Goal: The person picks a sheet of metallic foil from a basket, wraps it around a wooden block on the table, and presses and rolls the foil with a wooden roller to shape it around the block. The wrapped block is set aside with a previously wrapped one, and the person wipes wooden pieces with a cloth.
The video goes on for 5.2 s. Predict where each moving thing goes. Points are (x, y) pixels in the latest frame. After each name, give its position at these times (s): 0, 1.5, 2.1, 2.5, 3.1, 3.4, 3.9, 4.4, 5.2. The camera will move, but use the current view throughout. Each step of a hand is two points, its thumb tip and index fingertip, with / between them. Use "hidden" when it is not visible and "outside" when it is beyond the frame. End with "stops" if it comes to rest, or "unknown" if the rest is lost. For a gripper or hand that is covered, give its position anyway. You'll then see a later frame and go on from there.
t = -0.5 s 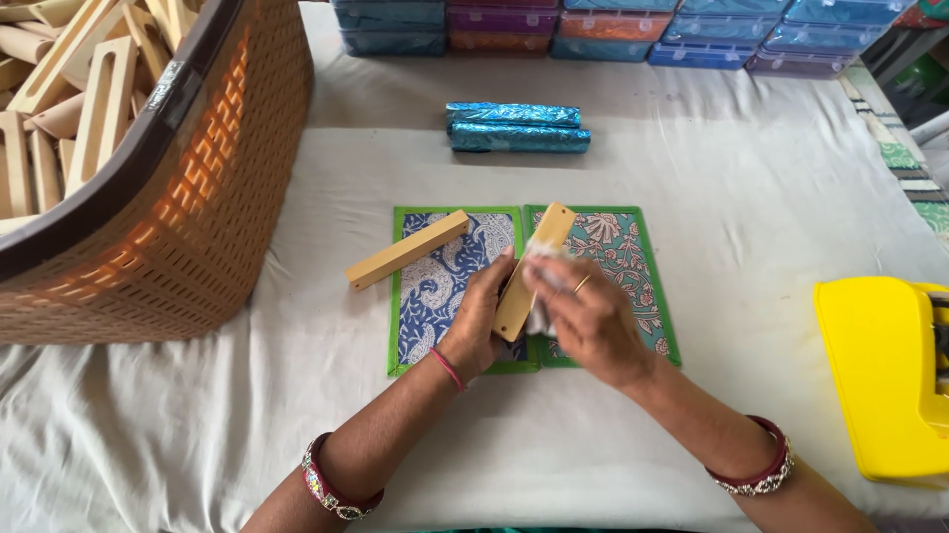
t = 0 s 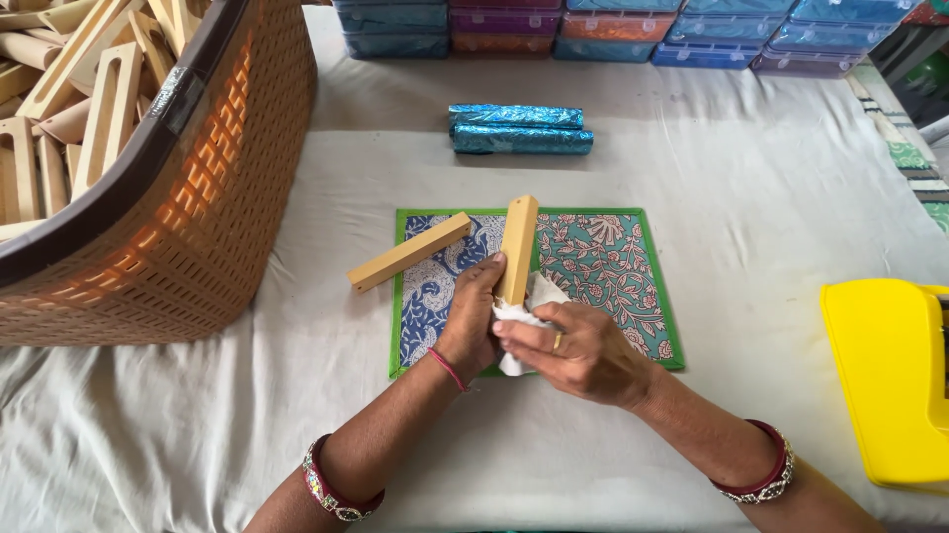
slotted wooden block: (516, 261) (523, 266) (524, 267) (529, 259) (513, 249) (554, 245) (563, 255) (564, 277) (569, 253)
white cloth: (522, 320) (544, 316) (549, 303) (525, 316) (535, 325) (522, 342) (550, 327) (600, 275) (562, 314)
left hand: (498, 255)/(521, 263) (496, 246)/(524, 275) (511, 261)/(531, 272) (478, 250)/(524, 254) (465, 241)/(529, 264) (498, 256)/(537, 260) (516, 268)/(547, 290) (562, 285)/(562, 324) (534, 270)/(555, 299)
right hand: (522, 354)/(511, 343) (530, 334)/(520, 312) (540, 323)/(530, 296) (502, 345)/(501, 292) (505, 359)/(494, 339) (516, 338)/(511, 316) (555, 310)/(543, 284) (634, 223)/(621, 213) (554, 298)/(560, 255)

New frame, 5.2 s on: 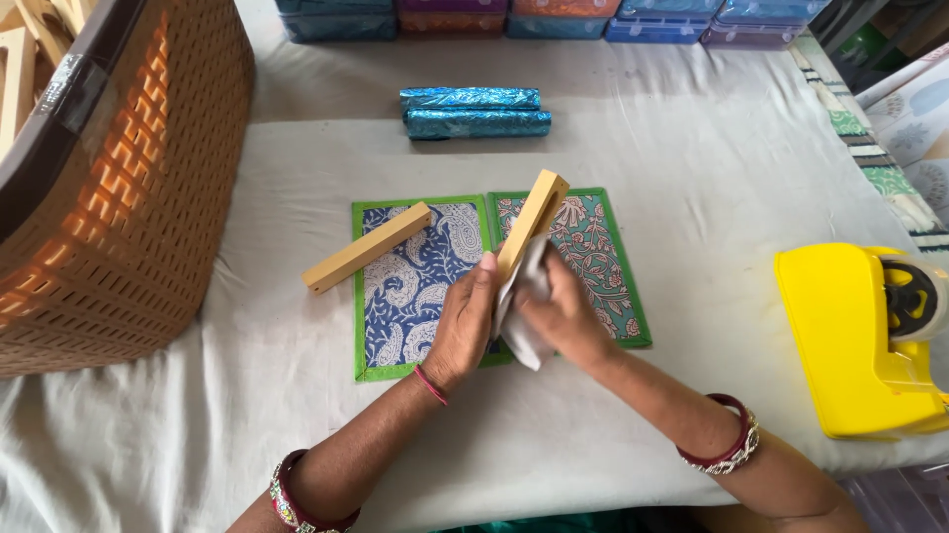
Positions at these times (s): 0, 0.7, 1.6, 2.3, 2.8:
slotted wooden block: (526, 241) (497, 261) (499, 247) (460, 248) (496, 269)
white cloth: (523, 303) (561, 260) (500, 311) (497, 350) (542, 288)
left hand: (491, 261)/(515, 288) (485, 248)/(496, 271) (484, 255)/(509, 279) (431, 231)/(482, 262) (474, 242)/(510, 276)
right hand: (514, 287)/(518, 244) (571, 223)/(561, 218) (491, 312)/(521, 225) (478, 343)/(462, 320) (548, 252)/(555, 221)

